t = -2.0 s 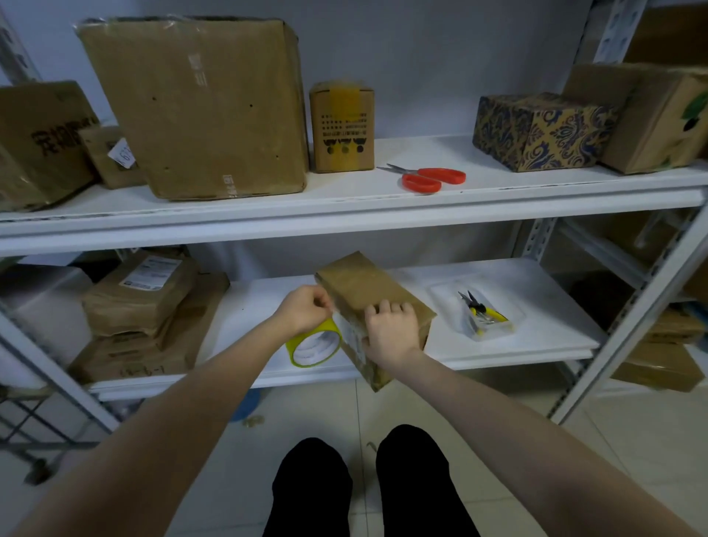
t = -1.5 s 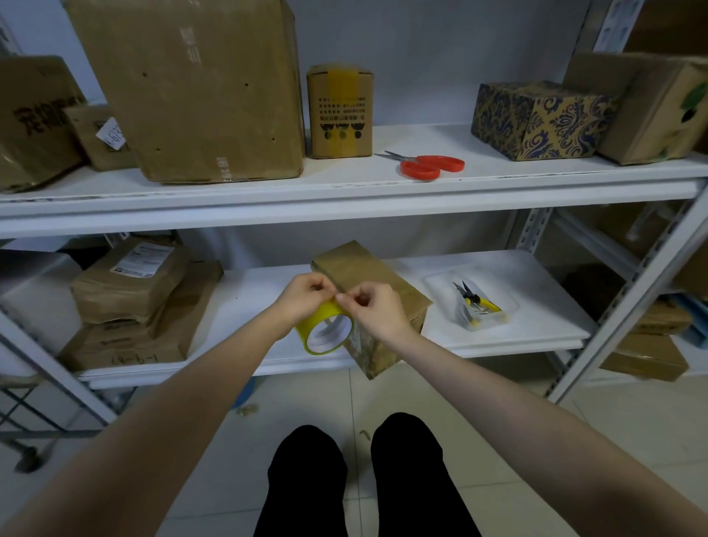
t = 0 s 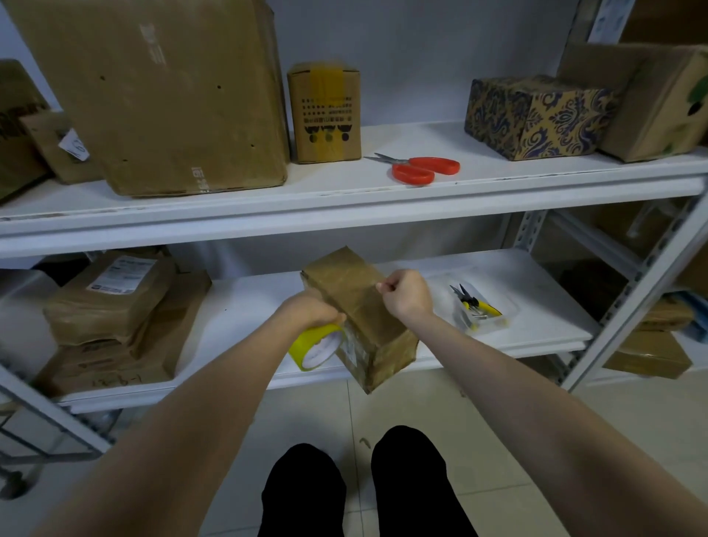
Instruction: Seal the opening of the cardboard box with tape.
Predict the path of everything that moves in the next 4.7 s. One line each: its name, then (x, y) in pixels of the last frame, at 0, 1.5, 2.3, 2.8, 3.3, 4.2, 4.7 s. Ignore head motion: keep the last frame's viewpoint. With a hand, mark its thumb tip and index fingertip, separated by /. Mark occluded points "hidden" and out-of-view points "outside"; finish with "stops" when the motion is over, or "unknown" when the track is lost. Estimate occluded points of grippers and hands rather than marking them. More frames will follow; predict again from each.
yellow tape roll: (316, 345) (329, 361) (332, 352) (323, 365) (341, 388) (341, 371) (343, 368)
oblong brown cardboard box with white label: (360, 317) (360, 317) (360, 313) (354, 312) (341, 311) (352, 318) (352, 318)
left hand: (344, 317)/(331, 306) (345, 320)/(371, 313) (331, 333)/(327, 336) (346, 344)/(333, 334) (351, 351)/(344, 351) (354, 339)/(349, 336) (349, 338)/(347, 331)
right hand: (379, 282)/(381, 291) (377, 307)/(370, 296) (347, 327)/(362, 311) (352, 324)/(362, 312) (346, 321)/(359, 297) (419, 174)/(418, 161) (407, 178)/(444, 175)

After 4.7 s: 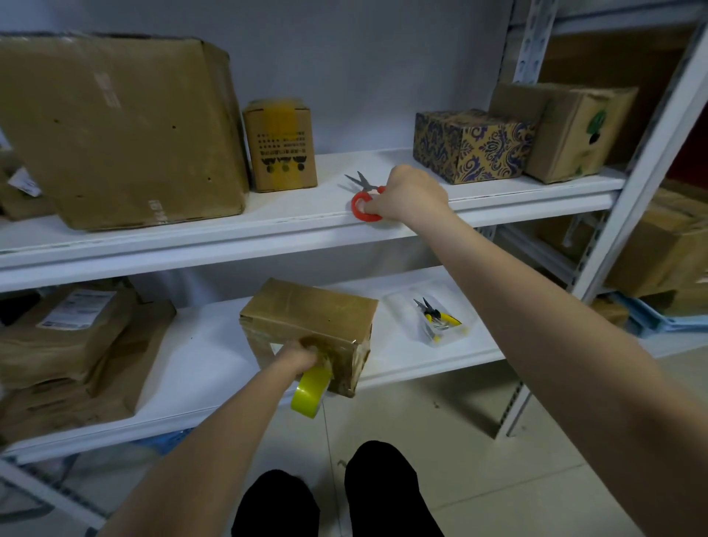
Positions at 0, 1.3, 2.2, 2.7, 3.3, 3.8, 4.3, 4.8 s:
yellow tape roll: (312, 387) (308, 404) (279, 401) (284, 382) (269, 371) (271, 376) (259, 393) (241, 393)
red-handled scissors: (368, 198) (355, 374) (359, 385) (359, 257) (360, 204) (353, 199) stops
oblong brown cardboard box with white label: (310, 331) (310, 331) (310, 331) (310, 331) (310, 331) (310, 331) (312, 339) (320, 341)
left hand: (316, 357)/(314, 351) (309, 370)/(313, 370) (294, 363)/(292, 369) (300, 343)/(301, 349) (285, 332)/(285, 337) (283, 337)/(286, 342) (274, 356)/(273, 359) (251, 356)/(257, 359)
right hand: (358, 203)/(390, 199) (325, 364)/(356, 391) (330, 380)/(366, 395) (341, 270)/(360, 260) (339, 219)/(370, 201) (336, 189)/(323, 187) (311, 360)/(318, 318) (352, 354)/(343, 319)

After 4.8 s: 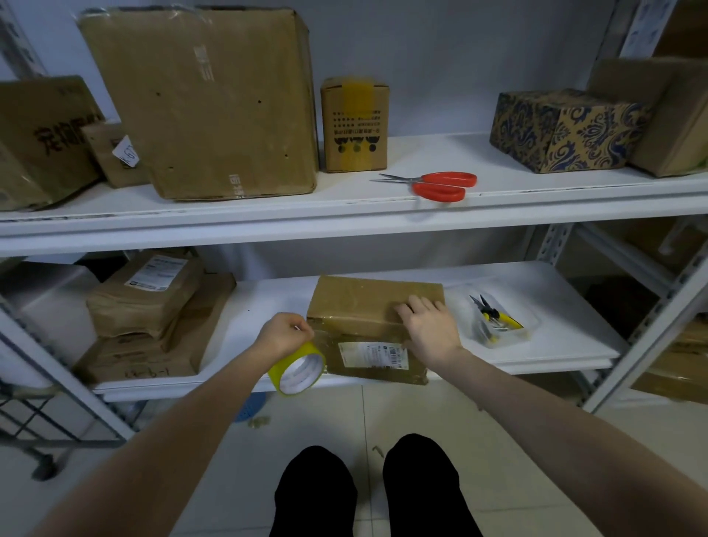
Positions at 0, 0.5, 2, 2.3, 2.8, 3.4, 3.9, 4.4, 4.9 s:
yellow tape roll: (297, 369) (304, 362) (309, 328) (308, 319) (290, 319) (297, 332) (299, 340) (319, 343) (343, 344)
oblong brown cardboard box with white label: (374, 328) (377, 332) (390, 329) (390, 329) (390, 329) (390, 329) (390, 329) (390, 317) (398, 312)
left hand: (307, 335)/(313, 338) (314, 325)/(320, 329) (307, 308)/(299, 319) (330, 291)/(298, 302) (329, 293)/(296, 304) (334, 314)/(305, 317) (331, 321)/(313, 323) (344, 315)/(329, 324) (360, 328)/(349, 325)
right hand: (405, 344)/(399, 308) (420, 369)/(416, 337) (332, 295)/(336, 309) (346, 294)/(347, 306) (369, 288)/(370, 302) (365, 308)/(374, 320) (391, 300)/(402, 304) (360, 324)/(362, 301) (365, 315)/(392, 310)

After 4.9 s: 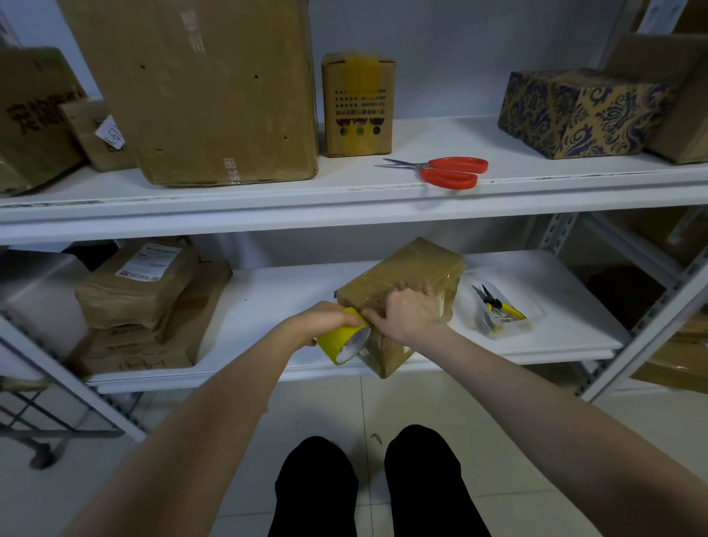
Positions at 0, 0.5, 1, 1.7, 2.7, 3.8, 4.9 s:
yellow tape roll: (344, 337) (340, 366) (352, 373) (357, 367) (360, 366) (358, 368) (329, 368)
red-handled scissors: (441, 170) (441, 170) (441, 170) (441, 170) (423, 180) (405, 350) (404, 349)
oblong brown cardboard box with white label: (400, 303) (395, 303) (387, 297) (383, 298) (390, 302) stops
left hand: (363, 321)/(351, 316) (367, 335)/(342, 347) (368, 341)/(359, 336) (359, 344)/(362, 337) (373, 325)/(367, 333) (360, 338)/(361, 335) (347, 334)/(342, 332)
right hand: (368, 306)/(395, 302) (366, 310)/(392, 289) (369, 313)/(381, 293) (360, 307)/(375, 296) (417, 191)/(449, 170) (389, 343)/(412, 365) (380, 343)/(413, 362)

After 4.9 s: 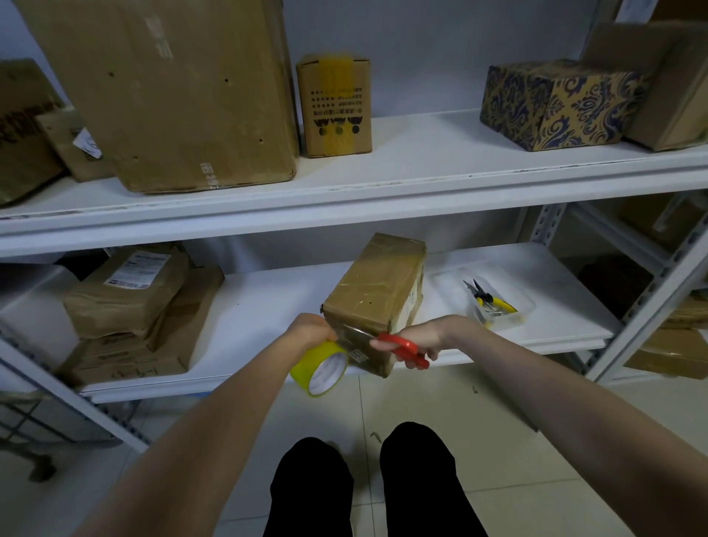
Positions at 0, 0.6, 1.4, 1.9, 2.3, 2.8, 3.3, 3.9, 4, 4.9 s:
yellow tape roll: (320, 369) (326, 351) (322, 340) (313, 358) (305, 349) (304, 349) (312, 350) (315, 337) (319, 330) (318, 341)
red-handled scissors: (393, 347) (403, 233) (418, 167) (432, 166) stops
oblong brown cardboard box with white label: (377, 300) (377, 300) (377, 300) (377, 301) (365, 303) (362, 311) stops
left hand: (336, 334)/(332, 332) (341, 316)/(340, 315) (333, 308)/(332, 307) (324, 326)/(325, 324) (317, 316)/(316, 314) (322, 310)/(320, 308) (326, 314)/(324, 312) (326, 298)/(326, 301) (324, 288)/(317, 283) (330, 312)/(323, 313)
right hand: (368, 341)/(401, 359) (385, 254)/(417, 238) (425, 148)/(448, 141) (351, 316)/(361, 294) (364, 330)/(354, 296) (393, 296)/(373, 290) (353, 325)/(361, 299) (331, 306)/(338, 317) (337, 300)/(345, 313) (367, 268)/(378, 280)

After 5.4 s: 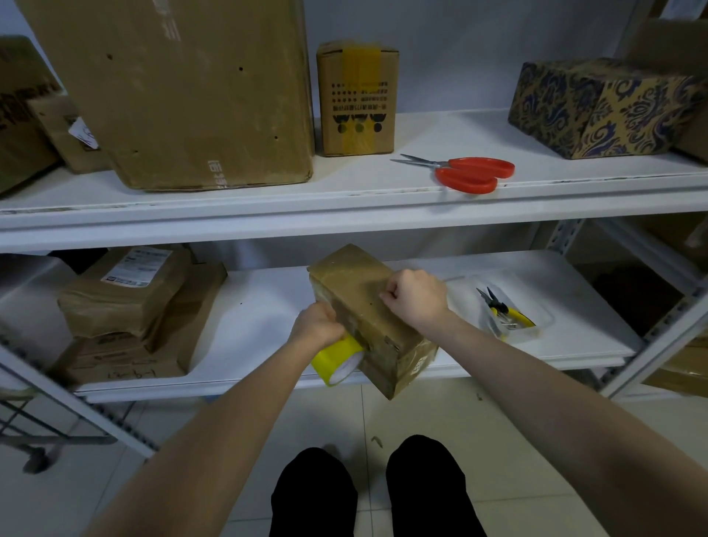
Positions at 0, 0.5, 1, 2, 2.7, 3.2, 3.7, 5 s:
yellow tape roll: (338, 359) (342, 363) (343, 366) (339, 379) (367, 369) (360, 369) (360, 367) (356, 375)
red-handled scissors: (461, 172) (461, 172) (461, 172) (461, 172) (461, 172) (461, 172) (454, 172) (409, 368)
left hand: (343, 329)/(340, 319) (355, 317)/(377, 306) (359, 324)/(381, 315) (351, 344)/(337, 362) (376, 339)/(368, 333) (372, 330)/(361, 327) (371, 323)/(361, 322) (362, 345)/(363, 347)
right hand: (387, 290)/(394, 299) (387, 289)/(395, 279) (378, 309)/(384, 282) (356, 321)/(367, 303) (375, 316)/(377, 282) (429, 234)/(414, 232) (452, 172)/(485, 162) (388, 355)/(414, 382)

